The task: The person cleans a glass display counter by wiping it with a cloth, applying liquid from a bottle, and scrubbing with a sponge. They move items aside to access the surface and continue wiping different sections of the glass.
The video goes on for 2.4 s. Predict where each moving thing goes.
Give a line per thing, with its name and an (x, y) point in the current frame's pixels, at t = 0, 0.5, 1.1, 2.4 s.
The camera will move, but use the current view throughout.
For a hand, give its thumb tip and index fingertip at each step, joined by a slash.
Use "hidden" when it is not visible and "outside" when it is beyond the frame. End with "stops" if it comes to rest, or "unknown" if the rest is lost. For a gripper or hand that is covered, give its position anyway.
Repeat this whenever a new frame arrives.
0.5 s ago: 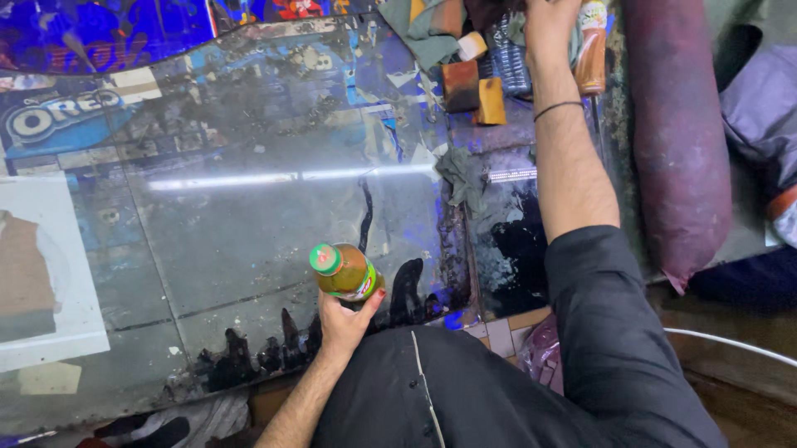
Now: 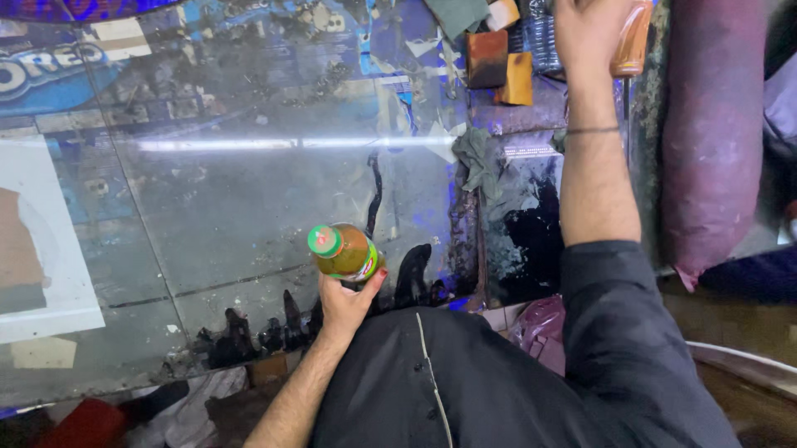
green-capped plastic soda bottle: (347, 255) (452, 182) (612, 59) (605, 62)
small grey-green wiping cloth: (478, 162) (478, 162) (473, 177) (484, 121)
left hand: (384, 274)/(355, 251) (470, 233)/(443, 187) (490, 208)/(491, 166) (485, 134)/(494, 122)
right hand: outside (448, 251)/(472, 206) (574, 106)/(598, 91) (576, 110)/(586, 93)

